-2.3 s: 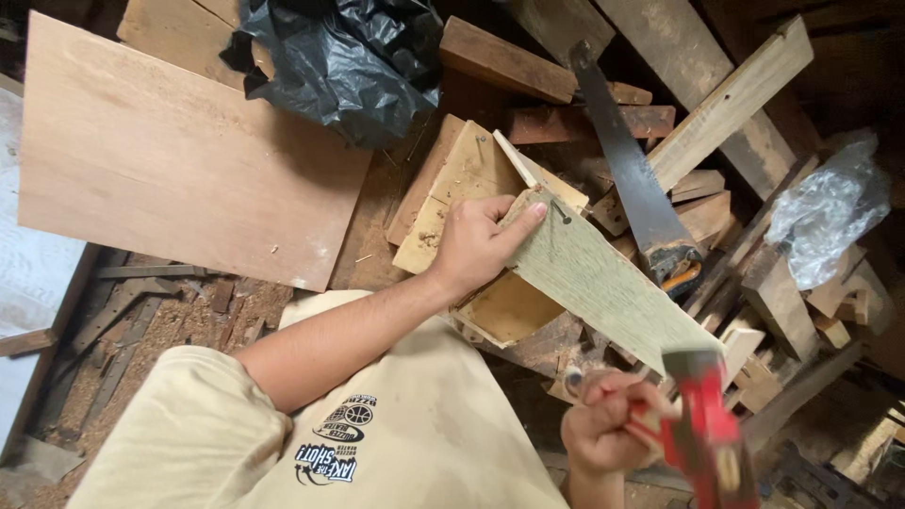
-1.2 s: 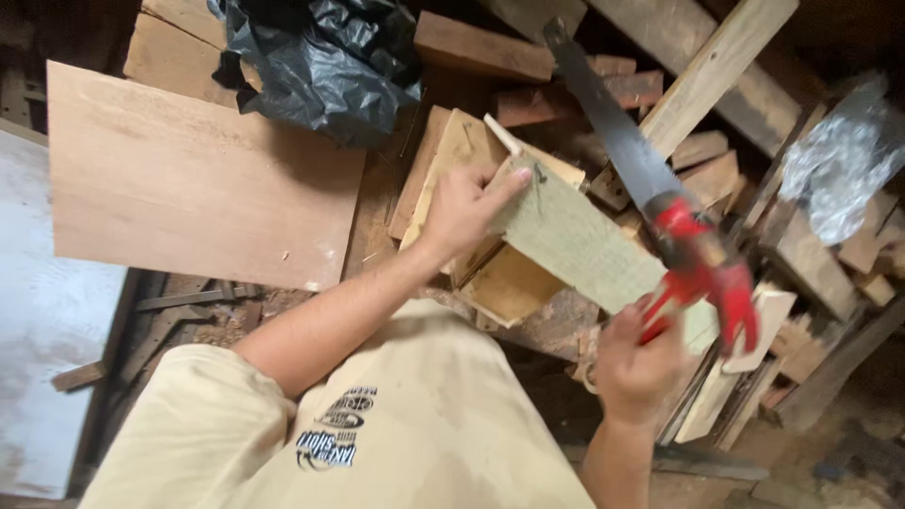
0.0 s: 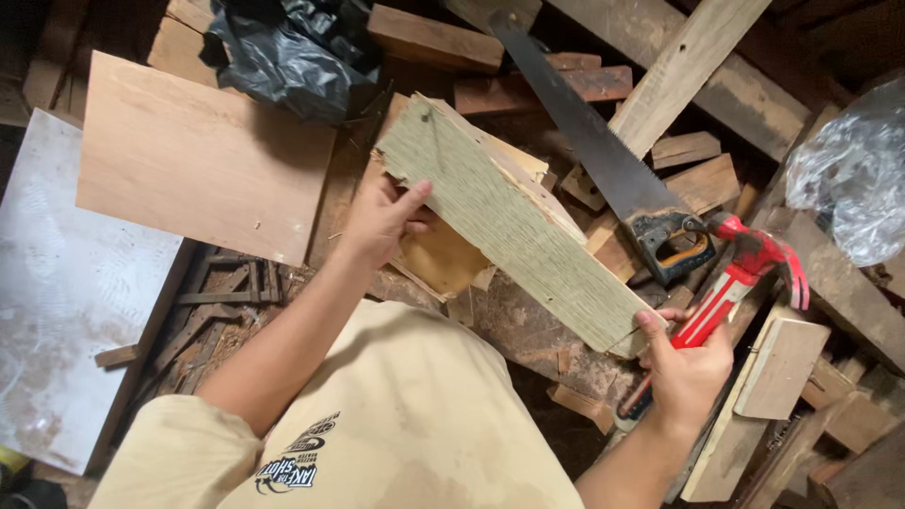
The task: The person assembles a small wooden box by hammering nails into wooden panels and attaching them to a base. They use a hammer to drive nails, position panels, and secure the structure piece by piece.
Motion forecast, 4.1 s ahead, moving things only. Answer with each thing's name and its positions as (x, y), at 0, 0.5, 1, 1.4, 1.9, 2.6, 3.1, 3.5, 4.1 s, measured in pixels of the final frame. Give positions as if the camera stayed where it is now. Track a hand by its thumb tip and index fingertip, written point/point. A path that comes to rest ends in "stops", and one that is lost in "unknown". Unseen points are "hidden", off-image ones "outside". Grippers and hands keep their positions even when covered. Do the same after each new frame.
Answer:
red claw hammer: (721, 300) (486, 256) (293, 160) (293, 195) (283, 124) (388, 150) (411, 157) (494, 173) (533, 236)
long greenish wooden plank: (512, 226) (507, 213) (524, 191) (503, 192) (506, 172) (487, 196) stops
left hand: (426, 182)/(424, 183) (444, 182)/(456, 185) (464, 201)/(470, 200) (458, 185)/(453, 201) (452, 172)/(450, 194) (455, 166)/(458, 177) (452, 159)/(455, 178) (441, 151)/(440, 173) (439, 146)/(434, 165)
right hand: (644, 311)/(680, 311) (551, 293)/(565, 283) (457, 221)/(471, 200) (467, 224)/(476, 210) (460, 198)/(476, 187) (509, 226)/(531, 223) (515, 241)/(533, 226) (563, 251)/(576, 239) (579, 280)/(588, 266)

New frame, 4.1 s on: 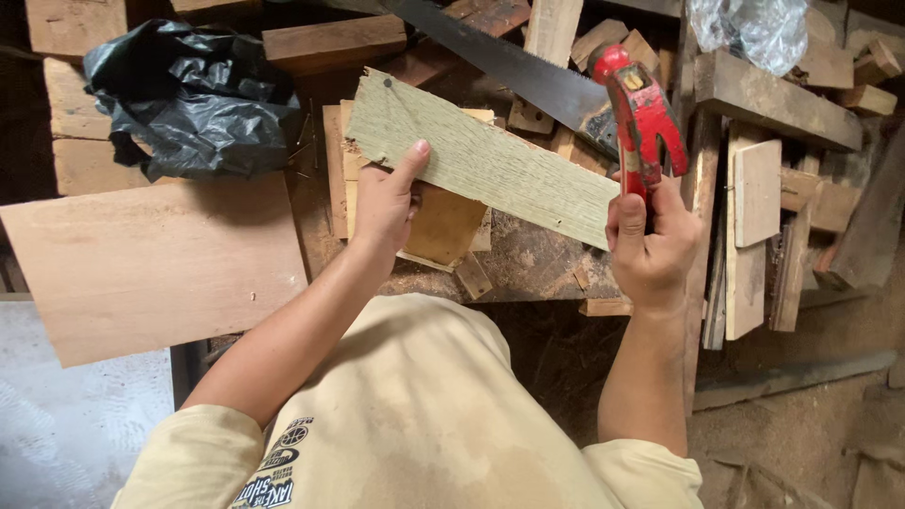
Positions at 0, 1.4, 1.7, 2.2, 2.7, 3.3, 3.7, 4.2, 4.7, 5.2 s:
red claw hammer: (639, 141) (542, 64) (678, 179) (680, 244) (569, 199) (574, 245) stops
long greenish wooden plank: (488, 167) (480, 148) (506, 164) (544, 175) (544, 175) (529, 205) (506, 227) (485, 240) (479, 242) (496, 237)
partly built wooden box: (445, 226) (445, 226) (445, 226) (445, 226) (462, 225) (438, 212) (396, 212) (367, 214) stops
left hand: (422, 147)/(422, 168) (443, 145)/(453, 156) (435, 148)/(447, 170) (492, 223)/(478, 208) (508, 234)/(450, 196) (476, 252)/(425, 175) (431, 248)/(397, 181) (435, 259)/(417, 243) (431, 254)/(422, 239) (461, 261)/(444, 239)
right hand: (625, 194)/(617, 183) (534, 139)/(545, 133) (655, 207)/(646, 207) (659, 250)/(661, 243) (567, 256)/(578, 248) (595, 265)/(567, 254) (540, 334)/(519, 306) (543, 346)/(518, 314) (538, 351)/(516, 316) (561, 324)/(539, 293)

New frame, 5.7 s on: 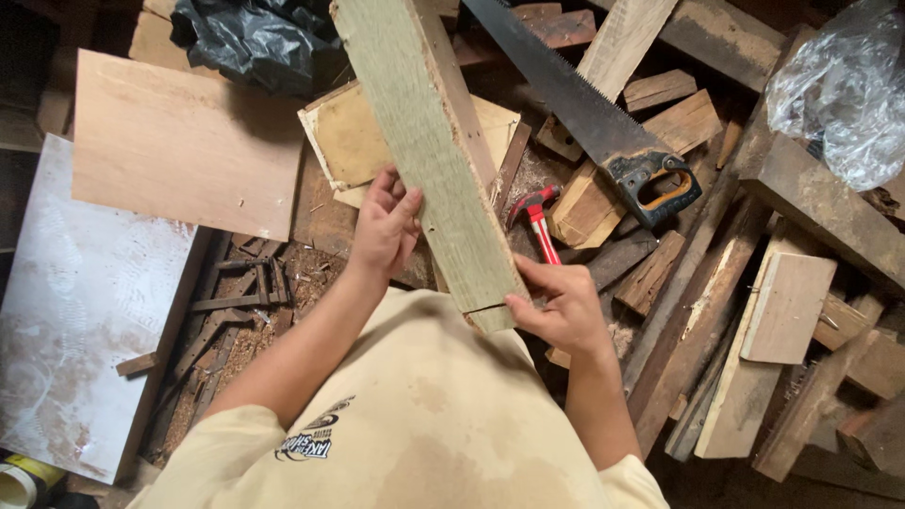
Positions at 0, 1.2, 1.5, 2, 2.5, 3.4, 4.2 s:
long greenish wooden plank: (424, 158) (400, 94) (364, 75) (364, 117) (423, 167) (472, 319) (449, 274)
left hand: (417, 192)/(412, 160) (409, 164)/(392, 98) (415, 193)/(410, 112) (369, 155)/(378, 135) (436, 196)/(431, 180) (408, 338)/(468, 272) (433, 297)/(487, 259)
right hand: (513, 298)/(513, 257) (531, 262)/(521, 219) (549, 268)/(548, 227) (519, 255)/(517, 221) (530, 258)/(519, 227) (508, 335)/(560, 284) (544, 309)/(558, 298)

